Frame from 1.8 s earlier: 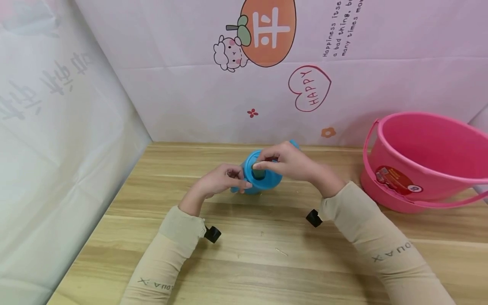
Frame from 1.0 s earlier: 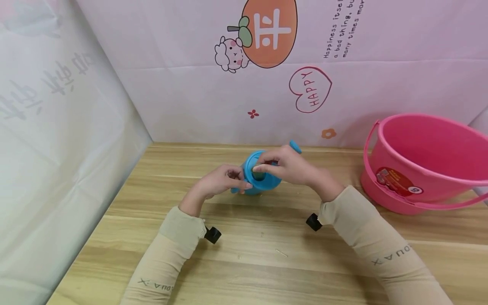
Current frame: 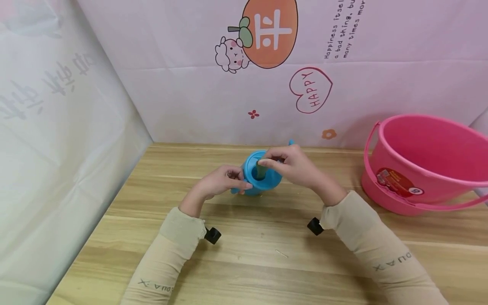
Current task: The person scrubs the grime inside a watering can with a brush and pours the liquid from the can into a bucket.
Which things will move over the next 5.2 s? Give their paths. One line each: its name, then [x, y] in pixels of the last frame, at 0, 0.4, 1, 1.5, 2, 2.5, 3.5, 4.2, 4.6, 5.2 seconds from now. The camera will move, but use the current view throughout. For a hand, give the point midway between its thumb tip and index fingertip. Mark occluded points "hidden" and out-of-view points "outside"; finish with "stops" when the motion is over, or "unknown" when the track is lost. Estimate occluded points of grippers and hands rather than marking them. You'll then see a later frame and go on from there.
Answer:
right hand: [265, 168] [263, 169] [264, 167] [268, 163] [270, 159] stops

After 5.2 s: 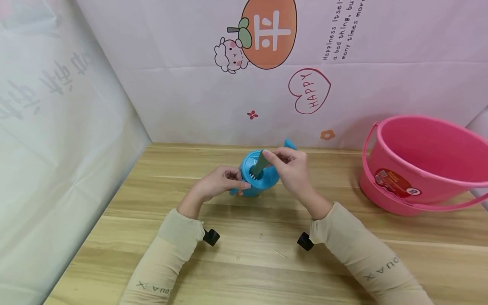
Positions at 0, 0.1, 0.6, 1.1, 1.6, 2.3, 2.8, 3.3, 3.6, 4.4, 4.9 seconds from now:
right hand: [267, 157] [266, 159] [265, 160] [267, 158] [268, 154] [270, 156] [270, 158] [267, 158] [270, 157] [266, 150] [261, 150]

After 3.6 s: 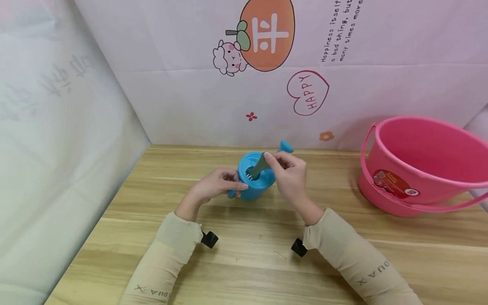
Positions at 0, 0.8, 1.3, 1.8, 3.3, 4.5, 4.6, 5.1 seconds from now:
green scrub brush with white bristles: [258, 167] [255, 165] [251, 164] [249, 161] stops
left hand: [246, 189] [243, 187] [239, 186] [241, 186] [239, 179] [239, 184] stops
right hand: [269, 159] [265, 152] [260, 152] [255, 145] [250, 143] [245, 145] [248, 145] [250, 143]

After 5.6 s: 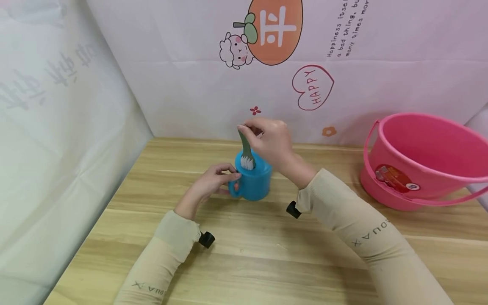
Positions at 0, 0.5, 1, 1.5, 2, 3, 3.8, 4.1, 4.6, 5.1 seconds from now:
green scrub brush with white bristles: [247, 150] [249, 146] [250, 143] [250, 141] [253, 138] hidden [284, 126] [291, 130] [302, 139] [315, 152]
right hand: [246, 128] [250, 124] [252, 118] [252, 113] [256, 110] unknown

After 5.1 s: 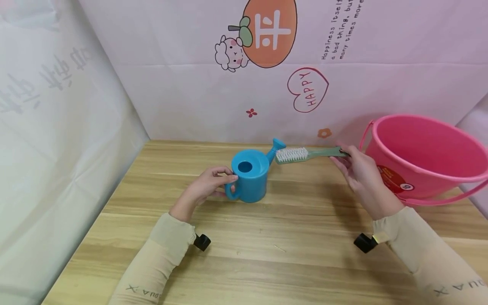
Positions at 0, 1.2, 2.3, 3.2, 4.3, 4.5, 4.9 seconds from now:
green scrub brush with white bristles: [311, 154] [323, 179] [321, 186] [318, 191] stops
right hand: [344, 143] [344, 182] [331, 191] [329, 200] [337, 188] [339, 188] [354, 182]

